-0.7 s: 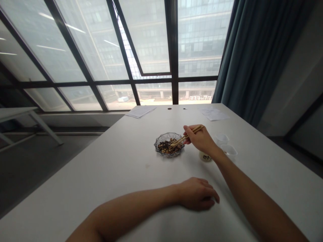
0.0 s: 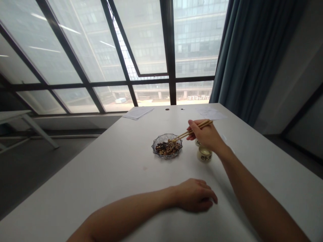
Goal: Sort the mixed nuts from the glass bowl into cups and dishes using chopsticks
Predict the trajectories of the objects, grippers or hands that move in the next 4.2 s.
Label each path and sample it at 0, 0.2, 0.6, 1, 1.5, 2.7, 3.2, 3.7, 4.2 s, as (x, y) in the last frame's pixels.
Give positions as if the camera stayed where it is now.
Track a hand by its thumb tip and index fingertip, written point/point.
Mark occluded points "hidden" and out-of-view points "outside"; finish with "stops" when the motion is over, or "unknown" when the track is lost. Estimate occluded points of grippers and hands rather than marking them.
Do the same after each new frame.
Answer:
pair of wooden chopsticks: (192, 131) (218, 120) (256, 125) (253, 124) (205, 125) (186, 135) (227, 124) (225, 124) (190, 132)
small tan nut: (173, 141) (190, 131) (229, 144) hidden hidden hidden hidden hidden hidden
right hand: (187, 120)/(188, 131) (211, 109)/(210, 119) (244, 114)/(246, 123) (241, 113)/(244, 122) (199, 114)/(198, 125) (184, 125)/(184, 136) (215, 112)/(218, 125) (213, 113)/(217, 125) (185, 123)/(187, 135)

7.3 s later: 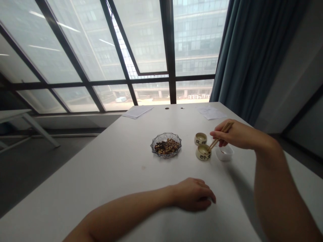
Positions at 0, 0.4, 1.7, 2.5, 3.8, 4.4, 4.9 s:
pair of wooden chopsticks: (220, 136) (219, 137) (188, 136) (209, 121) (199, 125) (176, 143) (177, 143)
right hand: (208, 136)/(214, 142) (207, 138)/(214, 144) (180, 132)/(183, 139) (204, 110)/(203, 121) (193, 115)/(193, 126) (171, 137)/(177, 148) (172, 139)/(176, 148)

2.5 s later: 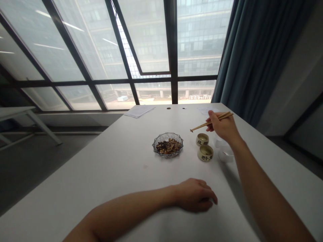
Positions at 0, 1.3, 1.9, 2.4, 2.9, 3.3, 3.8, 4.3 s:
pair of wooden chopsticks: (212, 122) (202, 125) (179, 143) (180, 143) (179, 142) (199, 127) (251, 128) (244, 117)
small tan nut: hidden hidden hidden hidden hidden (176, 136) (228, 146) hidden
right hand: (207, 111)/(206, 122) (197, 116)/(196, 127) (174, 137)/(179, 148) (174, 139)/(178, 148) (174, 137)/(179, 146) (194, 117)/(195, 125) (239, 120)/(242, 123) (233, 108)/(233, 114)

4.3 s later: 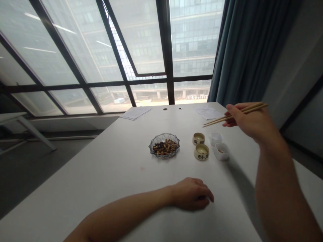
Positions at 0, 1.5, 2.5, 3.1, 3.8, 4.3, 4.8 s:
pair of wooden chopsticks: (235, 116) (179, 138) (226, 115) (227, 121) (231, 119) (235, 117) hidden
small black nut piece: hidden hidden (189, 129) (201, 139) (204, 135) (208, 133) hidden
right hand: (225, 107)/(226, 113) (176, 130)/(177, 139) (217, 102)/(215, 114) (218, 110)/(219, 120) (221, 109)/(221, 118) (228, 106)/(227, 115) unknown

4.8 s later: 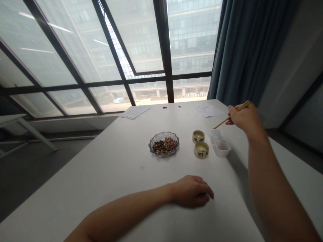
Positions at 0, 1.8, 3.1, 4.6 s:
pair of wooden chopsticks: hidden hidden (236, 113) (182, 133)

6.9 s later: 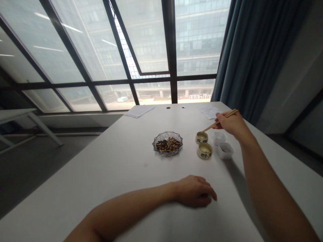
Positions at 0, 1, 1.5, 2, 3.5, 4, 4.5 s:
pair of wooden chopsticks: (219, 122) (178, 138) (175, 143) (176, 143) (175, 144) stops
left hand: (210, 202)/(216, 202) (206, 193)/(214, 191) stops
right hand: (215, 114)/(216, 118) (175, 133)/(176, 139) (171, 139)/(172, 145) (171, 138)/(172, 144) (171, 139)/(172, 146) (169, 142)/(169, 147) (169, 143)/(170, 148)

